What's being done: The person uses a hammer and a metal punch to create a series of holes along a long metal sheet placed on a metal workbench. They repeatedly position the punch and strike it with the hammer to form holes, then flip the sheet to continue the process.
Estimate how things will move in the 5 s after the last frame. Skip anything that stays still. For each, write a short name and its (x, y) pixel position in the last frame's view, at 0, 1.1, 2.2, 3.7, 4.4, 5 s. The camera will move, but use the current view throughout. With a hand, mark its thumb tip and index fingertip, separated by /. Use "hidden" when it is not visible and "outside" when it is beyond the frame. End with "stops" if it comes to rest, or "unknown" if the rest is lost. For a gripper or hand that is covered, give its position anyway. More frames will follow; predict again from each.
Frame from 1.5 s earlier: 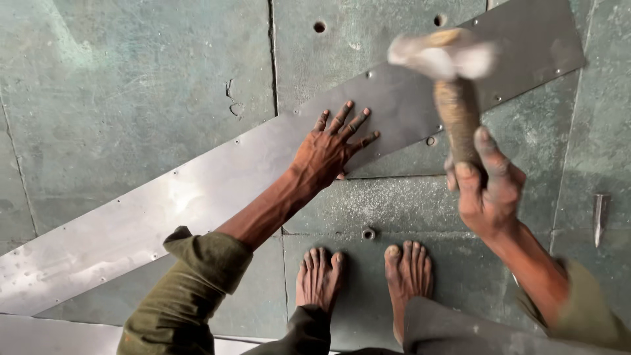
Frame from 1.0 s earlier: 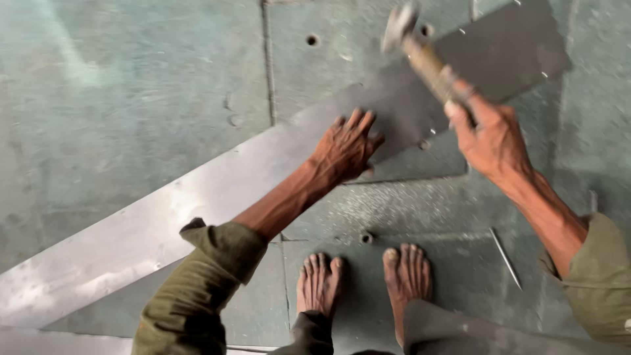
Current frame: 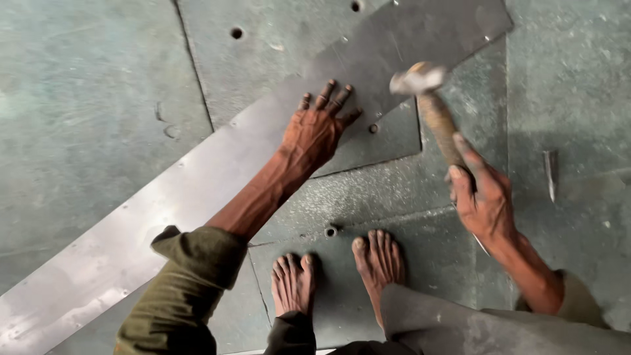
ball-peen hammer with wooden handle: (441, 126) (461, 153) (509, 194) (509, 194) (509, 194) (392, 114)
long perforated metal sheet: (251, 160) (255, 164) (243, 174) (263, 159) (161, 186) (166, 168)
thin metal scriber: (480, 244) (480, 244) (376, 133) (364, 173) hidden hidden
left hand: (336, 127)/(362, 111) (281, 86)/(266, 93) (278, 91)/(253, 102) (254, 84)/(244, 110) (294, 146)/(321, 81) (289, 152)/(340, 80)
right hand: (449, 175)/(452, 147) (473, 169)/(474, 144) (366, 133)/(372, 133) (360, 159)/(359, 174) (505, 216)/(532, 207) (411, 143)/(406, 116)

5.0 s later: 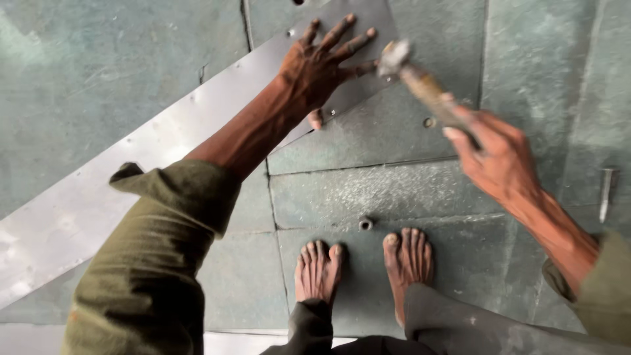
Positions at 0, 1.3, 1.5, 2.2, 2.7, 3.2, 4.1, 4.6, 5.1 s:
ball-peen hammer with wooden handle: (434, 99) (383, 129) (391, 126) outside outside outside (335, 3) (344, 12) (449, 29)
long perforated metal sheet: (187, 138) (177, 133) (178, 137) (180, 161) (170, 161) stops
left hand: (313, 133)/(375, 60) (314, 130)/(380, 65) (318, 129)/(370, 52) (318, 139)/(372, 83) (323, 136)/(377, 77) (335, 96)/(381, 77) (345, 144)/(381, 77) (355, 141)/(379, 75) (332, 221)/(332, 204)
right hand: (448, 133)/(448, 102) (414, 164)/(403, 145) (418, 156)/(410, 137) (427, 46)/(422, 13) (427, 39)/(422, 11) (404, 42)/(393, 5) (372, 44)/(358, 21) (380, 55)/(367, 31) (392, 50)/(396, 20)

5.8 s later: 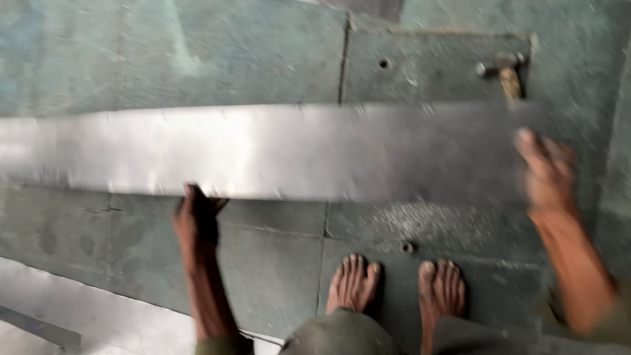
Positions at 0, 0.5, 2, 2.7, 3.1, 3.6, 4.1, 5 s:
ball-peen hammer with wooden handle: (510, 87) (510, 87) (478, 111) (523, 122) (540, 157) (530, 151) (491, 119) (499, 143)
long perforated metal sheet: (266, 153) (290, 111) (290, 111) (290, 111) (290, 111) (290, 111) (290, 111) (314, 98)
thick pointed metal punch: hidden outside (394, 164) (403, 103) (396, 88) (403, 93) (398, 99) (394, 110)
left hand: (198, 201)/(214, 214) (402, 235)/(399, 224) (394, 167)/(397, 152) (419, 91)/(422, 95) (407, 75)/(407, 83) (418, 81)/(415, 87) (416, 93)/(414, 94) (408, 101)/(404, 101)
right hand: (524, 136)/(516, 151) (446, 236)/(453, 212) (489, 155)/(495, 114) (518, 160)/(530, 137) (520, 189)/(529, 181) (515, 188)/(526, 177) (496, 156)/(507, 143) (500, 181)/(514, 169)

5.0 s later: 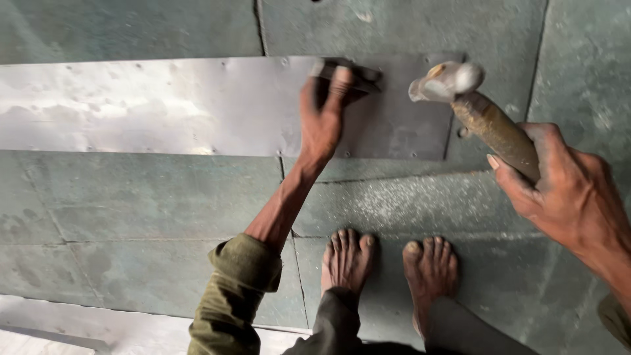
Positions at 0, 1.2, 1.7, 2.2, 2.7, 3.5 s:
ball-peen hammer with wooden handle: (490, 126) (475, 140) (529, 147) (477, 150) (409, 274) (472, 236)
long perforated metal sheet: (227, 106) (241, 85) (241, 85) (241, 85) (205, 160) (548, 92)
thick pointed metal punch: (345, 75) hidden (364, 88) (386, 111) (390, 120) (397, 134)
left hand: (354, 75)/(354, 67) (395, 100)/(398, 89) (369, 91)/(372, 88) (379, 111)/(390, 102) (244, 117)/(249, 113) (391, 138)/(384, 120)
right hand: (495, 167)/(515, 146) (505, 176)/(526, 156) (519, 181)/(541, 163) (492, 201)/(513, 188) (383, 116)/(397, 93) (487, 256)/(505, 232)

